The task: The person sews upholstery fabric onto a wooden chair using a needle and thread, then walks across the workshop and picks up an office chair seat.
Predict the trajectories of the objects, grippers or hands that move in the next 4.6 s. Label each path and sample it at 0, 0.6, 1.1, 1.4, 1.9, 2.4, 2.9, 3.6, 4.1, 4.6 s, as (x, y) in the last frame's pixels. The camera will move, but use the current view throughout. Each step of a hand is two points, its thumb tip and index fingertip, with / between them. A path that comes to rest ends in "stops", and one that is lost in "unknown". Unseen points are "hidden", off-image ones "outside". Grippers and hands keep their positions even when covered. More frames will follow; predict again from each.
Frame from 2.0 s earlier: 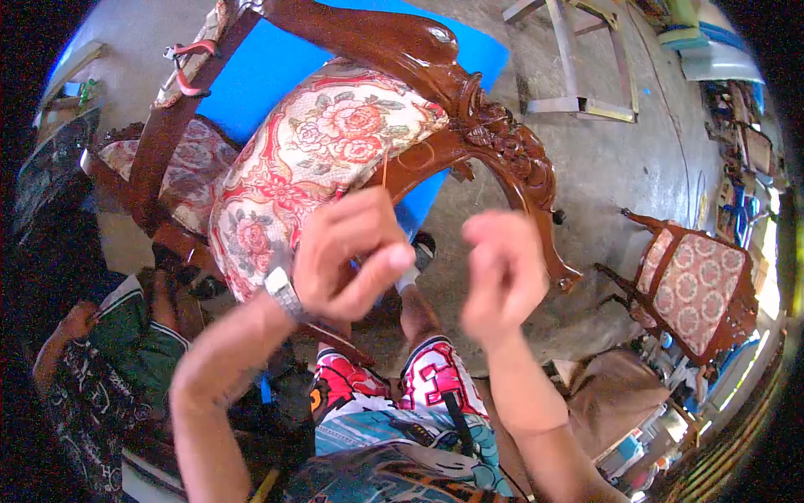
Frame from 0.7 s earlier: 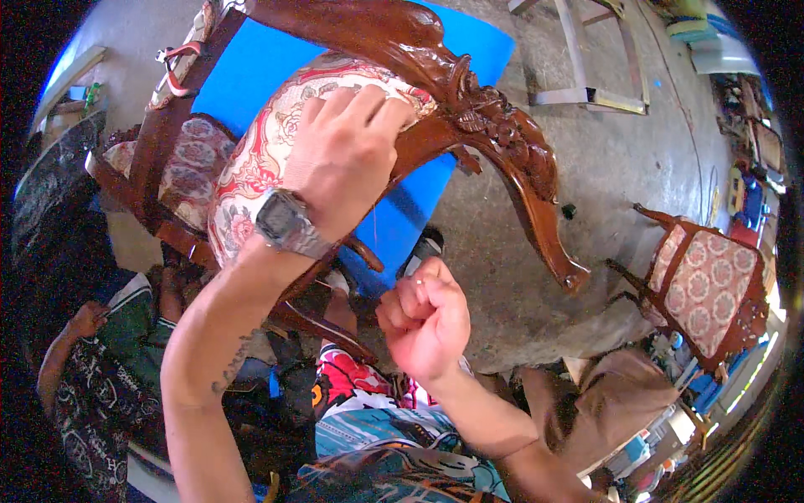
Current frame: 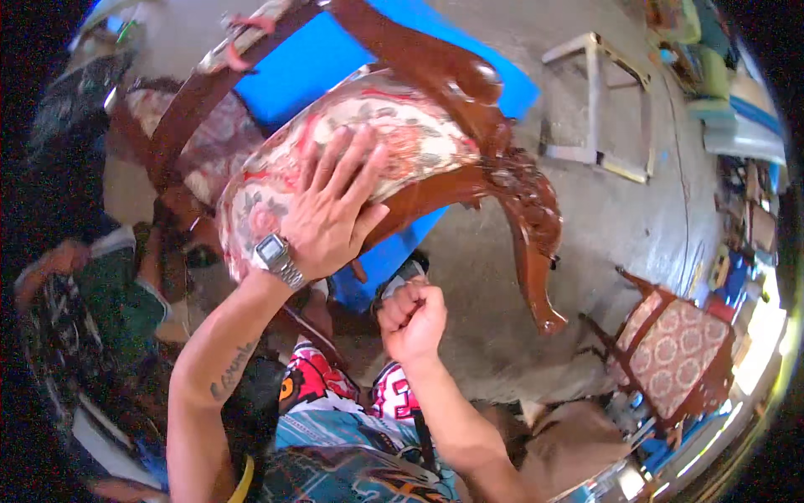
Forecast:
curved needle with thread: (416, 282) (429, 286) (476, 205) (450, 171) (449, 167) (438, 174) (434, 175) (434, 170) (433, 172) (447, 170)
left hand: (380, 198)/(385, 145) (387, 215)/(396, 179) (374, 211)/(406, 183) (373, 207)/(407, 181) (375, 204)/(407, 181) (379, 204)/(408, 180) (385, 205)/(395, 190) (384, 204)/(399, 188) (390, 204)/(398, 187) (387, 204)/(392, 186)
right hand: (415, 282)/(417, 300) (437, 290)/(433, 304) (474, 218)/(472, 212) (456, 179)/(461, 180) (454, 172)/(458, 178) (446, 173)/(449, 181) (441, 192)/(457, 176) (448, 169)/(459, 176) (443, 172)/(455, 178) (453, 170)/(456, 180)

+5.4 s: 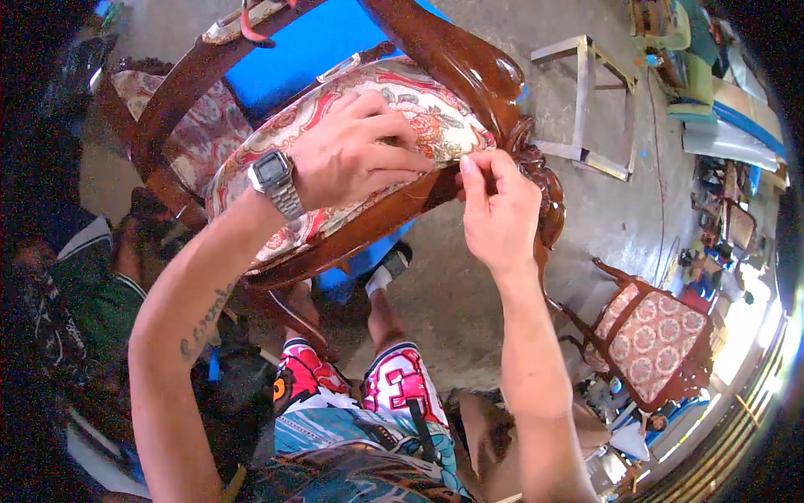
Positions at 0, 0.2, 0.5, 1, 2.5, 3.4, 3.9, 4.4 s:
curved needle with thread: (457, 160) (455, 159) (446, 161) (443, 158) hidden (479, 231) (480, 254) (488, 280)
left hand: (402, 175)/(419, 164) (395, 178)/(418, 173) (382, 181)/(415, 173) (394, 182)/(409, 168) (420, 153)/(410, 145) (474, 236)/(475, 242) (473, 269)/(479, 268) (473, 301)/(483, 260)
right hand: (466, 164)/(469, 167) (466, 161)/(469, 165) (459, 166)/(463, 171) (458, 163)/(464, 162) (544, 134)/(534, 137) (579, 195)/(572, 199) (490, 284)/(498, 266) (488, 303)/(484, 298)

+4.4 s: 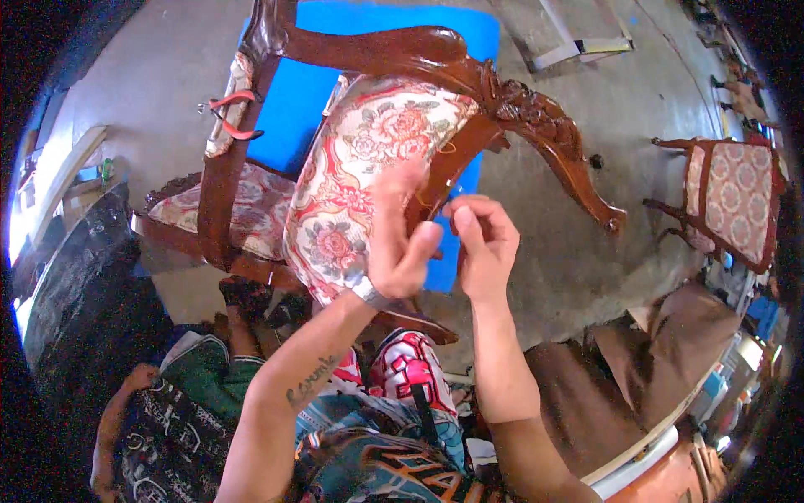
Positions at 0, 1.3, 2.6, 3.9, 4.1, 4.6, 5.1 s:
curved needle with thread: (447, 191) (492, 224) (454, 135) (453, 132) (447, 134) (443, 134) (439, 134)
left hand: (426, 215)/(419, 176) (440, 281)/(433, 269) (407, 168)/(421, 150) (415, 158)/(417, 148) (410, 150)/(406, 144) stops
right hand: (459, 212)/(454, 209) (511, 228)/(491, 249) (458, 140)/(465, 146) (460, 136)/(468, 144) (453, 139)/(460, 147) (448, 138)/(457, 147) (448, 136)/(455, 143)

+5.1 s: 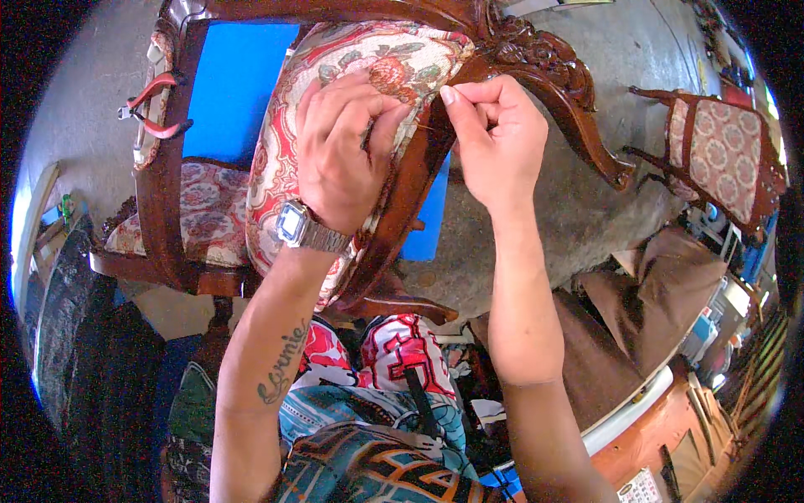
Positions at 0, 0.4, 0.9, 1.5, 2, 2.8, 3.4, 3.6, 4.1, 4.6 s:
curved needle with thread: (437, 91) (421, 98) (435, 94) (407, 107) (430, 193) (467, 168) (497, 209) (502, 216) (495, 225) (463, 221)
left hand: (398, 112)/(388, 105) (392, 136)/(388, 127) (385, 142)/(390, 128) (388, 144)/(405, 127) (435, 215)/(429, 212) (439, 220)/(434, 172) (440, 274)/(432, 229) (454, 285)/(421, 261) (457, 280)/(442, 265) (398, 204)/(381, 133)
right hand: (450, 92)/(460, 101) (432, 96)/(445, 100) (431, 110)/(437, 98) (414, 99)/(431, 98) (427, 236)/(441, 201) (484, 193)/(471, 197) (523, 210)/(514, 240) (520, 221)/(515, 248) (506, 226)/(506, 252) (476, 219)/(478, 247)

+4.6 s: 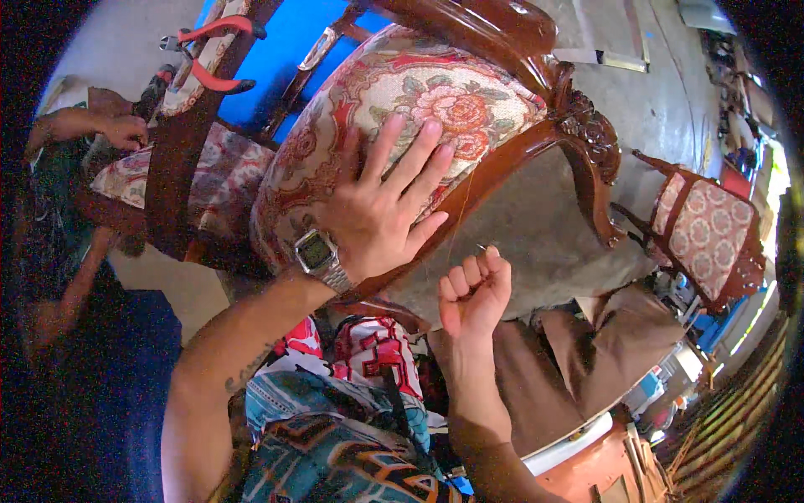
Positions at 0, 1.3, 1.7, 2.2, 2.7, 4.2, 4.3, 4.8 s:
curved needle with thread: (482, 248) (490, 133) (489, 136) (487, 139) (498, 147) (497, 132) (497, 140) (497, 189)
left hand: (434, 220)/(443, 154) (433, 198)/(463, 164) unknown
right hand: (494, 249)/(490, 274) (501, 137)/(508, 145) (504, 138)/(515, 145) (492, 148)/(499, 156) (486, 164)/(497, 152) (501, 147)/(505, 131) (501, 149)/(505, 133) (494, 252)/(510, 239)

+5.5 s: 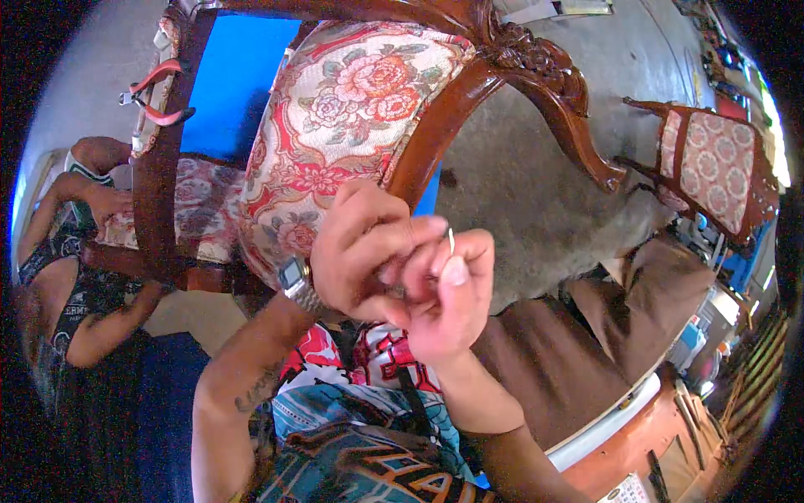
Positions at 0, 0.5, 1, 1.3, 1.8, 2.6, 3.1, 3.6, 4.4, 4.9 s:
curved needle with thread: (451, 239) (434, 244) (497, 158) (498, 159) (480, 125) (436, 112) (440, 108) (443, 105) (441, 103) (438, 109)
left hand: (409, 320)/(427, 203) (401, 276)/(373, 280) (434, 237)/(418, 199) (424, 217)/(403, 174) (396, 167)/(403, 126) (389, 162)/(410, 141) (393, 159)/(418, 138) (393, 156)/(417, 137) unknown
right hand: (443, 272)/(434, 264) (446, 236)/(441, 250) (519, 171)/(501, 184) (522, 174)/(501, 184) (493, 137)/(493, 131) (448, 113)/(461, 115) stops

